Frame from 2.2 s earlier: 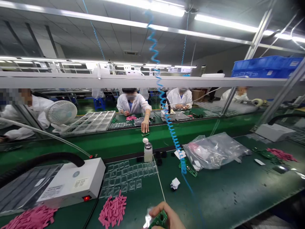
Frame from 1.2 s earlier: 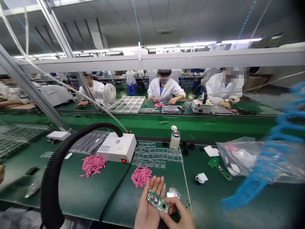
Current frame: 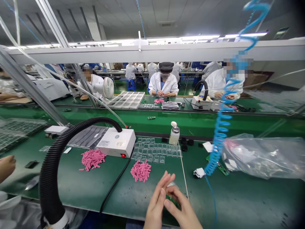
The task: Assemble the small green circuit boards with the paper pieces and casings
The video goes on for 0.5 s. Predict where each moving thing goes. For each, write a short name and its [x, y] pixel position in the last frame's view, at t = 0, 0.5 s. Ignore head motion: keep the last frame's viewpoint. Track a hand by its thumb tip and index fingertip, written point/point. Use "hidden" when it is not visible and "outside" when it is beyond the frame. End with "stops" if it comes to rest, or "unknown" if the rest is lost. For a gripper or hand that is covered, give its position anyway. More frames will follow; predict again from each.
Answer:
left hand: [162, 186]/[168, 177] [165, 194]/[167, 193]
right hand: [165, 199]/[162, 194] [167, 197]/[168, 198]

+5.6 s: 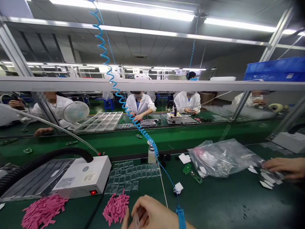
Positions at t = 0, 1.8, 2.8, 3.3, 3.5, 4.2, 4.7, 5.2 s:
right hand: outside/[135, 213] outside/[130, 213] [135, 222]/[135, 227] stops

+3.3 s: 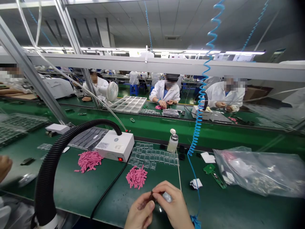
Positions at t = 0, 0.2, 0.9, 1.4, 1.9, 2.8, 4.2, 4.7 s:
small dark rectangular glass panel: [152, 197] [152, 197] [153, 197] [153, 197] [153, 198] [154, 198] [156, 194] [159, 199]
left hand: [152, 200]/[155, 196] [152, 200]/[155, 196] [153, 200]/[155, 194] [153, 200]/[155, 193] [154, 201]/[154, 194] [155, 201]/[155, 194] [159, 211]/[158, 190] [167, 220]/[161, 190]
right hand: [154, 192]/[152, 197] [154, 193]/[153, 198] [155, 192]/[153, 196] [156, 193]/[154, 197] [156, 193]/[154, 197] [156, 192]/[154, 198] [162, 189]/[159, 190] [165, 191]/[162, 193]

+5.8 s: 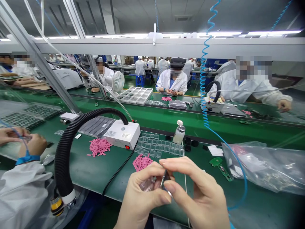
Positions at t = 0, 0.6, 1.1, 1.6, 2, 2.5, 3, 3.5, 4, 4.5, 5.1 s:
right hand: [167, 180]/[164, 171] [165, 185]/[162, 170] [165, 184]/[162, 171] [166, 187]/[165, 173] [167, 188]/[165, 173] [167, 187]/[165, 172] [166, 189]/[164, 173] [166, 188]/[165, 172] [166, 188]/[165, 171] [166, 188]/[164, 171] [164, 185]/[161, 171]

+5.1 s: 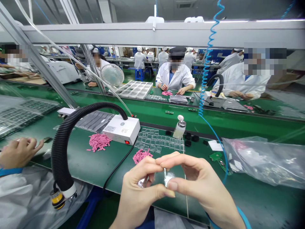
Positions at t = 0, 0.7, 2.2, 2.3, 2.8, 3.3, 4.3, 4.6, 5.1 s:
small green circuit board: [143, 182] [142, 180] [140, 183] [140, 183] [139, 183] [138, 182] [137, 184] [137, 185] [133, 190]
small dark rectangular glass panel: [165, 177] [162, 177] [163, 178] [163, 178] [161, 177] [161, 177] [152, 179] stops
left hand: [175, 192]/[165, 177] [169, 198]/[164, 173] [174, 195]/[166, 173] [174, 194]/[166, 172] [172, 194]/[165, 172] [172, 193]/[164, 171] [160, 200]/[150, 169] [162, 189]/[151, 169] [159, 187]/[155, 169]
right hand: [165, 183]/[162, 168] [166, 172]/[163, 171] [169, 172]/[163, 173] [169, 173]/[163, 174] [167, 173]/[160, 173] [167, 172]/[161, 173] [166, 173]/[163, 174] [166, 170]/[161, 173] [164, 170]/[159, 173]

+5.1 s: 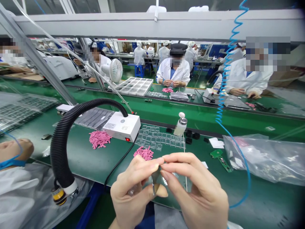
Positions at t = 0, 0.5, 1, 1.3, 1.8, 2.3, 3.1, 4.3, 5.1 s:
small green circuit board: [135, 189] [133, 191] [135, 190] [136, 191] [138, 193] [139, 180] [144, 178] [150, 178] [148, 181]
small dark rectangular glass panel: [156, 179] [157, 179] [158, 179] [159, 179] [161, 183] [157, 172] [159, 185] [161, 182] [165, 180]
left hand: [162, 185]/[158, 168] [162, 185]/[156, 167] [161, 183]/[158, 167] [161, 184]/[159, 168] [167, 189]/[163, 169] [164, 181]/[156, 164] [154, 186]/[155, 176] [162, 187]/[164, 175] [170, 190]/[169, 173]
right hand: [167, 169]/[162, 172] [166, 169]/[160, 172] [167, 168]/[162, 169] [168, 168]/[163, 171] [167, 169]/[167, 174] [178, 171]/[182, 179] [172, 169]/[171, 167] [163, 195]/[165, 180] [172, 176]/[169, 177]

